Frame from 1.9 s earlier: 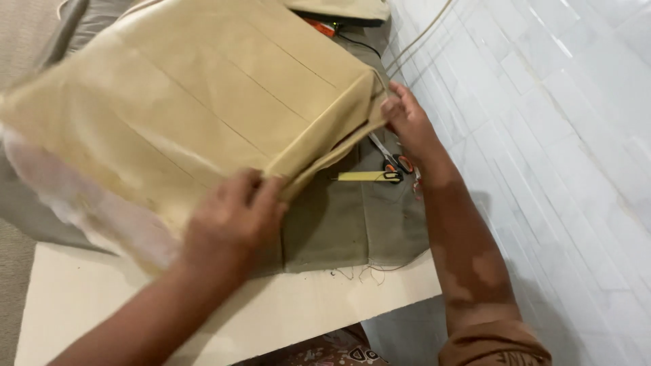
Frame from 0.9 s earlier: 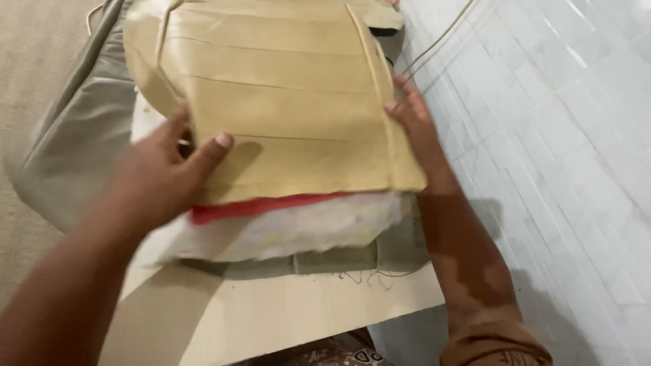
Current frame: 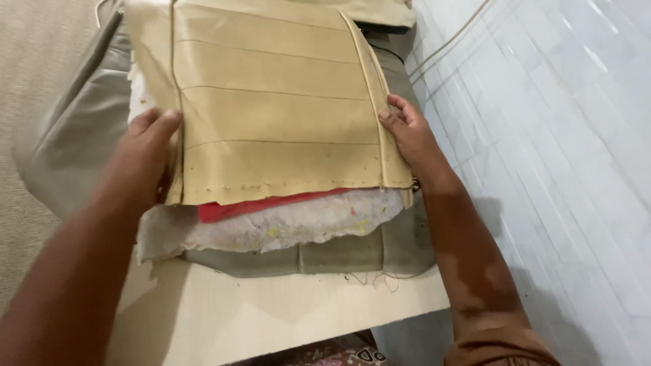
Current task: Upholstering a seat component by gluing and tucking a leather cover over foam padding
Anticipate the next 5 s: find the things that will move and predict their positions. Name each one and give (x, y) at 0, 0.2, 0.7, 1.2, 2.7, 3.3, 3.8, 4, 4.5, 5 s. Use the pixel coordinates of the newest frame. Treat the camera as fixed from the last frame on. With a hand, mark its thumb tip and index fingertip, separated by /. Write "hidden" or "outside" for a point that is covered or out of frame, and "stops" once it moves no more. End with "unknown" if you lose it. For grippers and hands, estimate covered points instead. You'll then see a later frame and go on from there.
tan leather seat cover with foam padding: (273, 117) (269, 114) (267, 119) (268, 115) (233, 71) (228, 82) (228, 82) (227, 81) (228, 79) (225, 85)
left hand: (176, 113)/(172, 112) (181, 156)/(155, 128) (183, 164)/(142, 120) (151, 86)/(142, 122) (325, 219)/(320, 219) (230, 155)/(210, 150) (257, 191)/(218, 134) (239, 140)/(219, 137) (271, 166)/(247, 136) (270, 142)/(260, 144)
right hand: (383, 112)/(388, 98) (382, 114)/(401, 89) (287, 216)/(284, 157) (388, 139)/(403, 117) (371, 96)/(378, 86) (331, 157)/(334, 143) (328, 155)/(328, 151) (329, 148)/(323, 140) (342, 136)/(339, 132) (445, 151)/(442, 154)

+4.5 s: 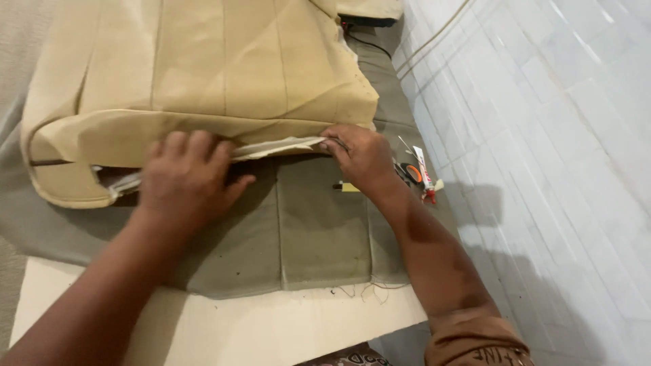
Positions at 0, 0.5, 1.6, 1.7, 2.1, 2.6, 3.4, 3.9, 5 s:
white glue tube with red nozzle: (423, 171) (423, 171) (329, 154) (322, 156) (356, 143) (411, 130) (344, 120) (346, 116) (246, 157)
left hand: (251, 176)/(222, 145) (249, 149)/(238, 152) (263, 157)/(250, 166) (265, 159)/(256, 166) (257, 165)/(253, 163) (253, 139)/(250, 140) (257, 129)/(253, 134) (233, 184)/(232, 90) (228, 162)/(230, 92)
right hand: (327, 140)/(323, 136) (436, 152)/(433, 154) (333, 156)/(337, 145) (322, 161)/(325, 151) (351, 147)/(354, 138) (427, 109)/(425, 112) (316, 134)/(325, 97) (319, 124)/(326, 99) (238, 165)/(233, 158)

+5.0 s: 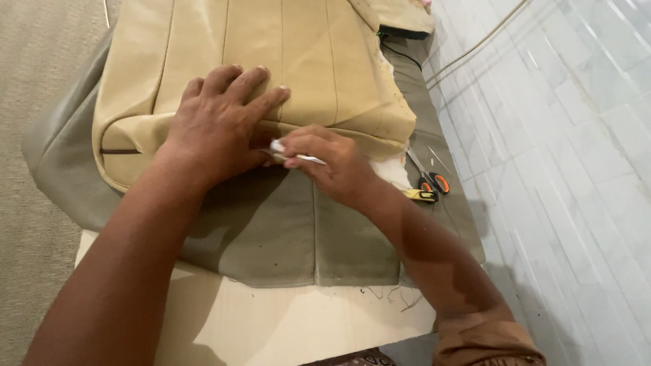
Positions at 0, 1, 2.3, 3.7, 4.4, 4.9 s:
tan leather seat cover with foam padding: (249, 81) (257, 80) (253, 84) (263, 86) (263, 96) (261, 96)
white glue tube with red nozzle: (295, 155) (371, 170) (390, 144) (398, 141) (275, 183) (317, 158)
left hand: (270, 158)/(282, 91) (266, 155)/(280, 90) (318, 158)/(324, 149) (265, 152)/(270, 93) (251, 189)/(234, 166) (237, 186)/(236, 169)
right hand: (288, 161)/(284, 154) (344, 181)/(356, 152) (365, 136)/(382, 136) (383, 137)/(390, 128) (276, 176)/(272, 173) (288, 155)/(286, 145)

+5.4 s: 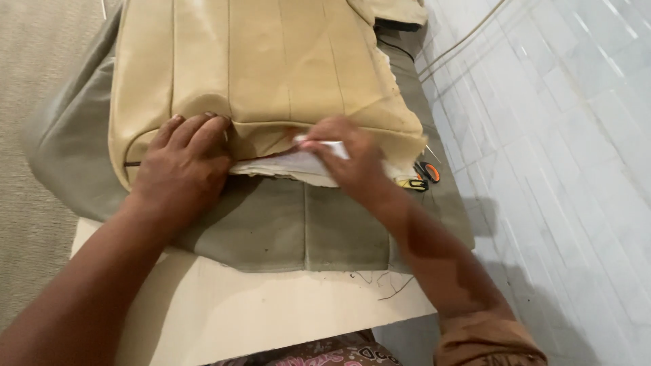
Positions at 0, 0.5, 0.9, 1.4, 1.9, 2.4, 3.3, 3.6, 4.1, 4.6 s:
tan leather seat cover with foam padding: (254, 83) (266, 89) (260, 87) (260, 86) (239, 68) (211, 82) (281, 70) (271, 76) (270, 80) (264, 79)
white glue tube with red nozzle: (320, 145) (425, 148) (372, 145) (386, 131) (368, 134) (314, 120) (404, 126) (436, 137) (429, 134) (420, 131)
left hand: (230, 161)/(222, 163) (276, 180)/(275, 168) (316, 157)/(307, 160) (312, 136)/(305, 141) (279, 128)/(299, 100) (145, 134)/(136, 146) (190, 56)/(176, 51) (199, 64)/(194, 59) (177, 53)/(170, 74) (184, 93)/(122, 46)
right hand: (304, 143)/(306, 141) (426, 130)/(421, 140) (352, 155)/(360, 126) (364, 140)/(383, 97) (350, 130)/(360, 125) (277, 138)/(294, 128) (374, 134)/(378, 137) (423, 101)/(417, 113) (408, 95)/(399, 97) (363, 140)/(370, 109)

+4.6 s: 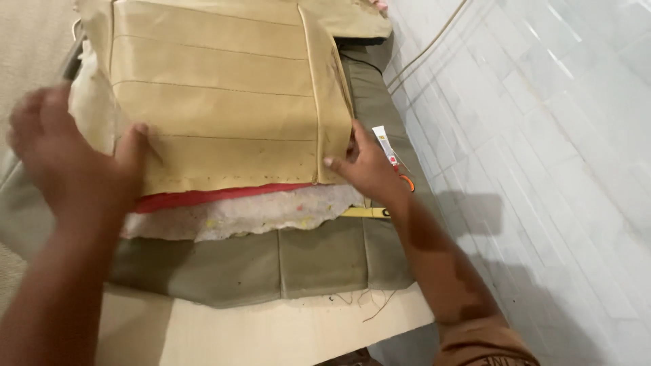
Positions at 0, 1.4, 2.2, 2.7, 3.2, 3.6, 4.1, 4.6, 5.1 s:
tan leather seat cover with foam padding: (219, 107) (214, 110) (216, 121) (223, 118) (223, 146) (228, 141) stops
left hand: (137, 128)/(64, 89) (256, 204)/(250, 208) (260, 206)/(240, 166) (235, 172)/(235, 184) (250, 194)/(249, 211) (260, 221)/(268, 203) (268, 213)/(263, 209) (289, 208)/(294, 195) (269, 199)/(258, 202)
right hand: (326, 158)/(332, 125) (297, 198)/(295, 192) (328, 176)/(346, 154) (339, 165)/(347, 152) (350, 186)/(356, 163) (346, 211)/(350, 184) (346, 198)/(346, 192) (339, 185)/(335, 181) (349, 181)/(347, 185)

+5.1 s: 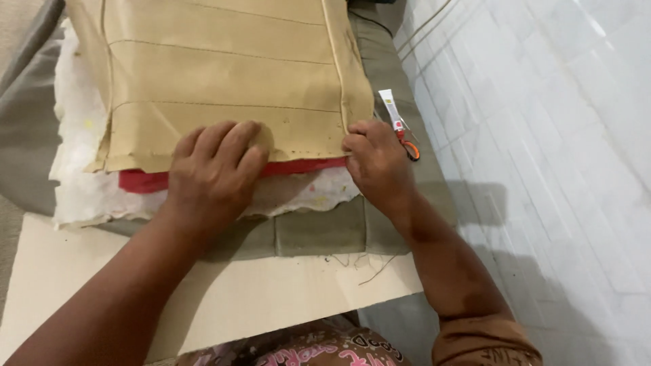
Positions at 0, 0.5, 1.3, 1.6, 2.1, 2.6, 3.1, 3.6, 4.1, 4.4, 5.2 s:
left hand: (264, 152)/(253, 155) (267, 149)/(263, 157) (251, 119)/(262, 116) (255, 120)/(260, 124) (263, 130)/(254, 141) (258, 141)/(251, 150) (272, 146)/(267, 152) (270, 142)/(272, 143) (271, 152)/(267, 153) (270, 147)/(268, 145) (262, 147)/(262, 139)
right hand: (351, 144)/(349, 147) (332, 158)/(343, 128) (367, 133)/(349, 128) (327, 153)/(343, 132) (330, 128)/(333, 145) (323, 136)/(326, 143) (346, 150)/(345, 134) (342, 143)/(347, 137) (351, 135)/(355, 147) (323, 145)/(326, 139) (277, 134)/(273, 136)

